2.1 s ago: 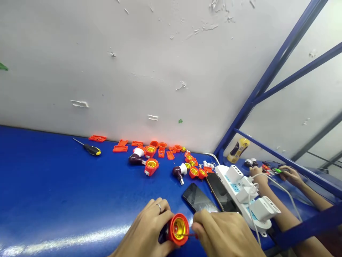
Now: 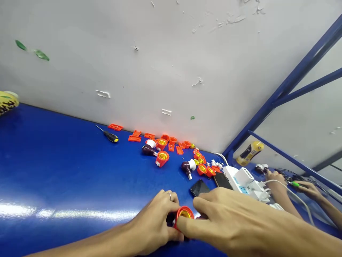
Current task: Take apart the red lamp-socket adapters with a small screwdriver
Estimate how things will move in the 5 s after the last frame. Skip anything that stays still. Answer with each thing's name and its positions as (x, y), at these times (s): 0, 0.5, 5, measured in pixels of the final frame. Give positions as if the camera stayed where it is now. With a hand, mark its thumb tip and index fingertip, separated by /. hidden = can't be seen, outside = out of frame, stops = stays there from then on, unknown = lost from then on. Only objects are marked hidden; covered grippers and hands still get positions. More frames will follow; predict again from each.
right hand: (199, 220)/(190, 229) (189, 231)/(184, 233) (188, 210)/(185, 183)

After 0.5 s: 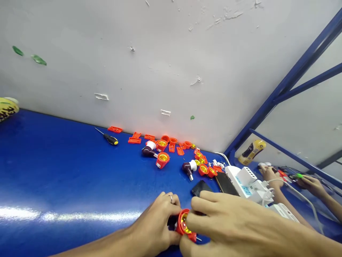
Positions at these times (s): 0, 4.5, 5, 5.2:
right hand: (189, 237)/(184, 239) (188, 214)/(185, 187) (187, 208)/(176, 184) (191, 204)/(186, 175)

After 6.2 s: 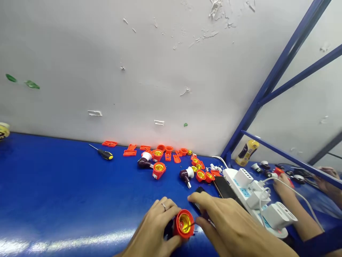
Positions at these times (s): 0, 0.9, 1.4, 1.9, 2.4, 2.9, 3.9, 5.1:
small red-handled screwdriver: (199, 222) (200, 226) (202, 225) (210, 221) (204, 219) (202, 220) (204, 211) (197, 227)
left hand: (183, 231)/(186, 225) (181, 231)/(187, 222) (180, 232)/(186, 224) (179, 231)/(187, 224) (180, 233)/(188, 224) (182, 231)/(189, 223) (181, 230)/(188, 217) (181, 226)/(191, 213)
right hand: (202, 211)/(191, 205) (195, 224)/(195, 214) (198, 236)/(199, 227) (229, 221)/(208, 217) (208, 217)/(200, 217) (206, 214)/(195, 213) (208, 210)/(198, 210) (208, 230)/(197, 225)

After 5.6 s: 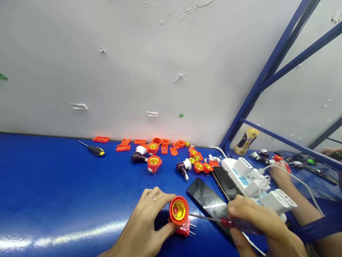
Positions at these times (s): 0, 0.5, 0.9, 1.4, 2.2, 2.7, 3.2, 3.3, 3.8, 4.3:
red lamp socket with brass insert: (178, 210) (140, 201) (142, 202) (139, 201) stops
red adapter plug body with prongs: (183, 228) (183, 228) (183, 228) (171, 230) (166, 234) (165, 225) (153, 221) (151, 223) (163, 235) (156, 235)
small red-handled screwdriver: (226, 222) (212, 221) (204, 220) (187, 229) (211, 200) (214, 256) (210, 248) (204, 238) (202, 232) (198, 235)
left hand: (174, 216)/(178, 203) (139, 207)/(140, 201) (137, 210)/(142, 185) (174, 235)/(170, 228) (171, 246)/(168, 227) (165, 230)/(174, 215) (160, 213)/(160, 230) (162, 218)/(161, 230) (173, 226)/(169, 247) (169, 220)/(160, 252)

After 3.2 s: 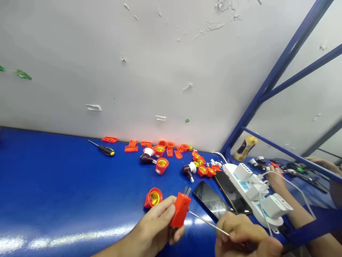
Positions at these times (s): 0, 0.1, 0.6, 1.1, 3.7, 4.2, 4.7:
red adapter plug body with prongs: (181, 210) (179, 211) (185, 225) (180, 224) (180, 223) (181, 219) (180, 215)
small red-handled screwdriver: (227, 234) (221, 227) (218, 223) (215, 224) hidden (221, 227) (218, 224)
left hand: (183, 205)/(179, 222) (185, 209)/(180, 222) (191, 219)/(185, 239) (188, 213)/(178, 243) (183, 207)/(175, 230) (182, 205)/(177, 230) (182, 206)/(179, 225)
right hand: (278, 243)/(232, 238) (258, 233)/(221, 232) (253, 214)/(236, 230) (246, 229)/(241, 224) unknown

